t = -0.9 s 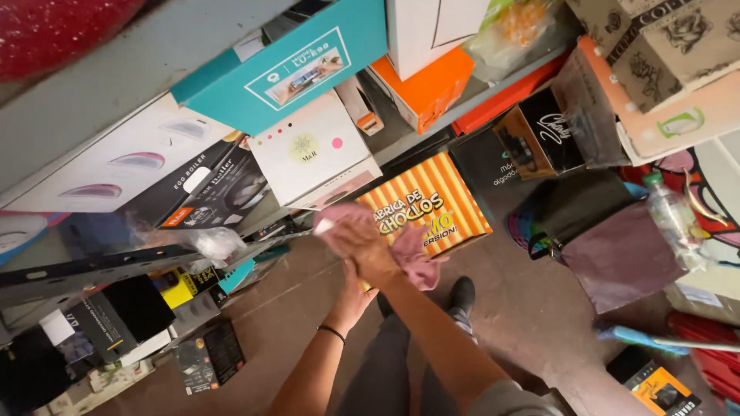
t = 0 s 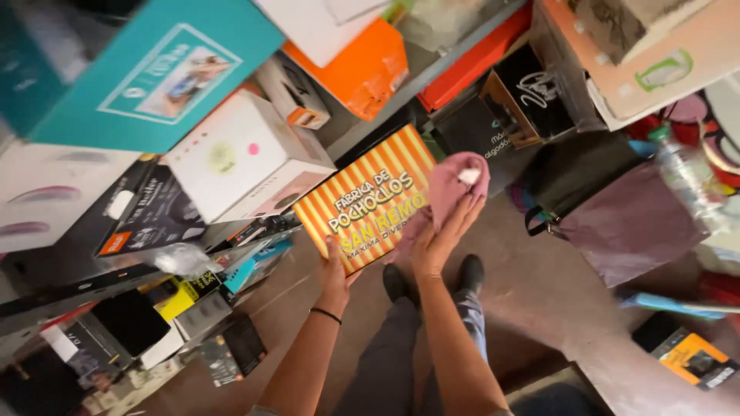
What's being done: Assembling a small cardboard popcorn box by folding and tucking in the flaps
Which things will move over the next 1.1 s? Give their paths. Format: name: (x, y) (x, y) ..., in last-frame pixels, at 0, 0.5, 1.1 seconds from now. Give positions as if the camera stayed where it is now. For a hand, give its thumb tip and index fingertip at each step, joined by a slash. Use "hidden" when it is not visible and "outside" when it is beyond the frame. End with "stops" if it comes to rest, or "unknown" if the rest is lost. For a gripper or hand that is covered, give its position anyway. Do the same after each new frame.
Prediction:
pink cloth: (449, 194) (457, 246) (450, 198)
left hand: (327, 231)/(336, 246) (336, 225)/(318, 202) (348, 227)/(333, 200)
right hand: (441, 212)/(469, 193) (438, 280)/(447, 273) (454, 197)/(454, 188)

